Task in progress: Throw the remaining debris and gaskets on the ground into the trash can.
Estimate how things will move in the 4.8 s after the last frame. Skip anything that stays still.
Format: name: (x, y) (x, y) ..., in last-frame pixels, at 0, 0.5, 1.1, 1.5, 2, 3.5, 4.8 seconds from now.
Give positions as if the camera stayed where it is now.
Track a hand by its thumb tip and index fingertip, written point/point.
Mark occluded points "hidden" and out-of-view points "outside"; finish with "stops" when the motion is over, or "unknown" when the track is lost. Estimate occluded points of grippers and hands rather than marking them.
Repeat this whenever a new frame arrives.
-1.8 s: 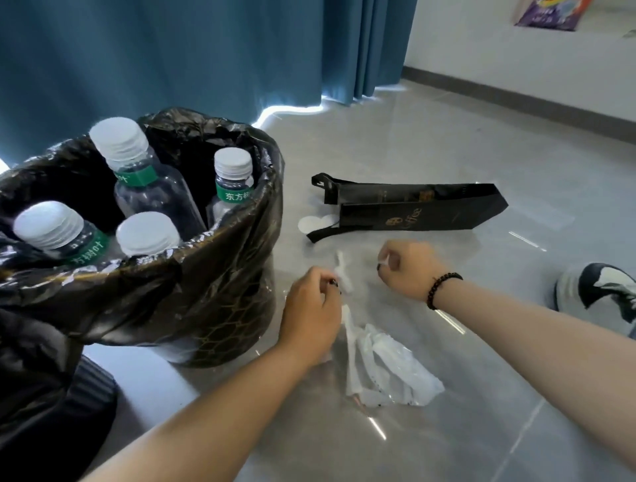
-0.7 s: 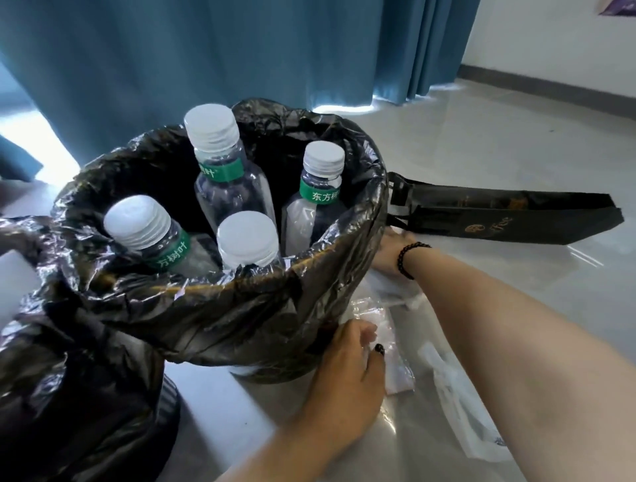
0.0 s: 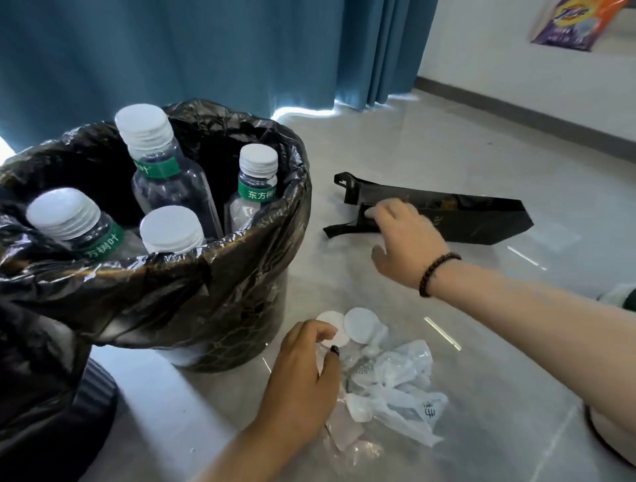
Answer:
black coffee bag: (442, 216) (456, 222) (627, 309) hidden hidden hidden hidden
left hand: (333, 348)/(342, 335) (346, 339)/(356, 327) unknown
right hand: (377, 246)/(367, 212) (426, 257)/(416, 227) unknown

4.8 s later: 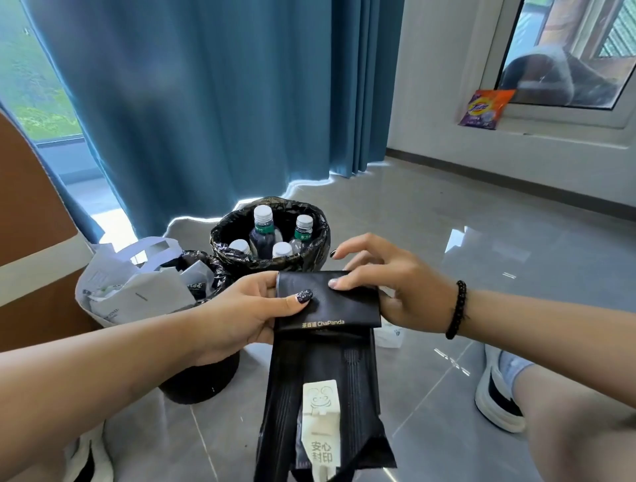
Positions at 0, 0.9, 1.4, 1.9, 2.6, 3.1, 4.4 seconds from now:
black coffee bag: (324, 363) (322, 304) (319, 317) (304, 294) (277, 268) (187, 266) (170, 286)
left hand: (314, 306)/(315, 292) (279, 246)/(318, 300) (305, 312)/(304, 287) (278, 292)/(283, 267) (137, 313)/(148, 279) (158, 341)/(162, 317) (167, 351)/(166, 342)
right hand: (372, 276)/(334, 280) (360, 260)/(365, 251) (389, 298)/(350, 282) (314, 290)/(313, 263) (272, 256)/(284, 217) (182, 270)/(182, 254) (177, 303)/(173, 303)

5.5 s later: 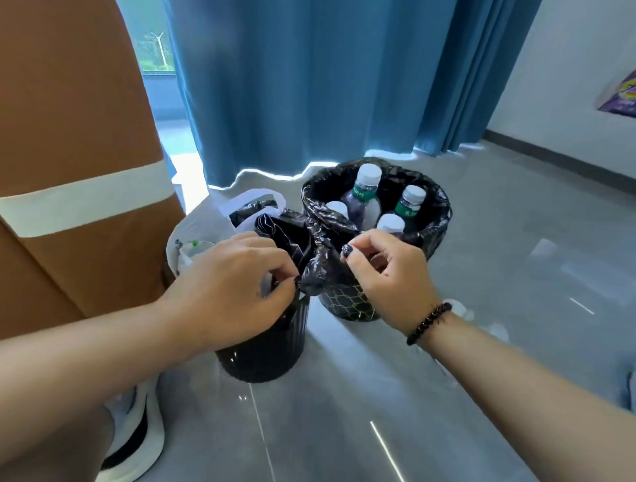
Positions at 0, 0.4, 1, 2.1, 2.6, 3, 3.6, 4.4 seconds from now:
white plastic bag: (492, 334) (492, 334) (486, 333) (489, 348) (387, 232) (433, 289) (507, 289) (475, 315)
left hand: (299, 281)/(299, 284) (404, 421)/(409, 388) (474, 366)/(459, 332) (462, 344)/(447, 344) (385, 219)/(387, 231) (454, 268)/(424, 263) (503, 269)/(467, 243) (451, 240)/(450, 285)
right hand: (350, 251)/(348, 261) (483, 376)/(485, 361) (486, 346)/(496, 317) (481, 368)/(483, 369) (456, 270)/(447, 283) (463, 223)/(444, 212) outside/(536, 214) (507, 305)/(514, 319)

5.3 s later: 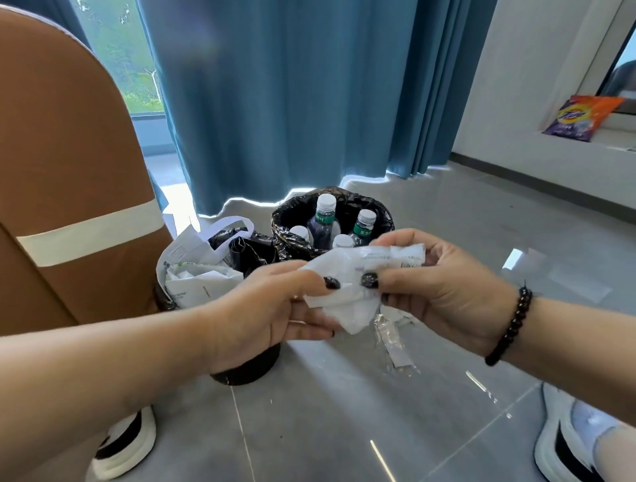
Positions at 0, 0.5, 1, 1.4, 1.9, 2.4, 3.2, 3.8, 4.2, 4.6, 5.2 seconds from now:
white plastic bag: (356, 281) (361, 255) (360, 269) (334, 283) (251, 250) (189, 234) (213, 268) hidden hidden hidden hidden
clear wrapper with red label: (394, 343) (394, 343) (394, 343) (394, 343) (394, 343) (394, 343) (394, 343) (394, 343) (394, 343) (394, 343) (341, 336)
small white plastic scrap: hidden hidden hidden hidden hidden (417, 315) (417, 315) (417, 315) (417, 315) (417, 315) (419, 329)
left hand: (333, 295)/(344, 288) (356, 288)/(339, 276) (365, 269)/(367, 279) (352, 323)/(351, 292) (247, 267)/(240, 246) (188, 237)/(190, 211) (199, 278)/(217, 284) (285, 259)/(289, 264) (357, 322)/(356, 317) (386, 371)/(396, 344) (373, 356)/(404, 345)
right hand: (373, 290)/(374, 250) (367, 246)/(383, 239) (394, 281)/(360, 258) (426, 331)/(373, 262) (410, 332)/(362, 296) (371, 368)/(346, 387) (399, 347)/(381, 350) (472, 362)/(460, 367) (439, 374)/(438, 375) (437, 317)/(420, 307) (437, 335)/(419, 325)

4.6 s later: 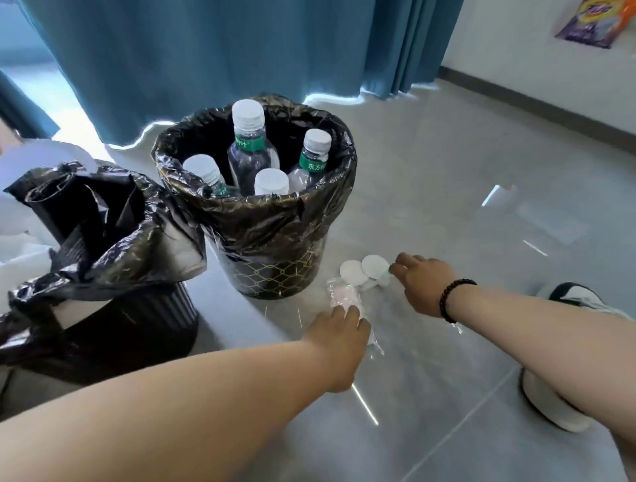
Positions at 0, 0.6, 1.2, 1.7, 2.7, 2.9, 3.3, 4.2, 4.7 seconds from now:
clear wrapper with red label: (346, 300) (282, 313) outside outside outside outside (7, 246) (54, 232) (43, 230)
small white plastic scrap: (383, 281) (387, 299) (400, 376) (347, 420) (330, 412) (333, 411) (336, 401) (343, 390) (312, 367)
left hand: (341, 358)/(355, 320) (325, 339)/(366, 322) (257, 480)/outside outside outside outside outside outside/(20, 228) outside
right hand: (411, 282)/(390, 267) (410, 303)/(388, 290) (434, 375)/(400, 356) (415, 430)/(376, 422) (401, 434)/(372, 425) (404, 433)/(376, 426) (398, 420)/(368, 412) (398, 411)/(374, 399) (361, 365)/(329, 350)

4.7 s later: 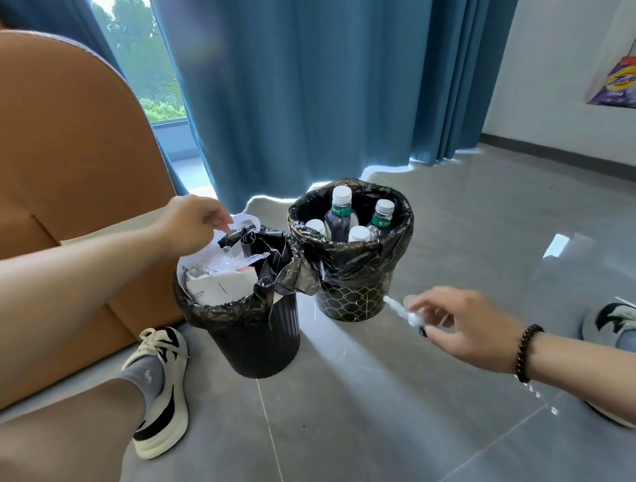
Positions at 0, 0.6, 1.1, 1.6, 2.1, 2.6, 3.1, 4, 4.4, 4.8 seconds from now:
small white plastic scrap: (403, 312) (375, 276) (196, 227) hidden hidden hidden hidden hidden hidden hidden
white round gasket: (410, 302) (410, 302) (410, 302) (410, 302) (410, 302) (410, 302) (419, 303) (379, 298) (237, 244) (199, 272)
white round gasket: (433, 300) (433, 300) (433, 300) (433, 300) (433, 300) (433, 300) (435, 306) (477, 301) (420, 331) (375, 341)
left hand: (195, 222)/(229, 222) (355, 280)/(367, 274) (198, 231)/(188, 221) (219, 221)/(225, 220) (339, 224)/(355, 223) (425, 319)/(428, 316) (422, 309)/(410, 285) (385, 303)/(388, 298) (246, 244)/(256, 240) (195, 278)/(209, 261)
right hand: (427, 327)/(408, 318) (400, 299)/(397, 280) (398, 331)/(384, 322) (395, 344)/(380, 338) (455, 333)/(446, 326) (468, 336)/(462, 327) (427, 307)/(430, 298) (482, 308)/(471, 300) (424, 335)/(403, 321) (374, 342)/(362, 329)

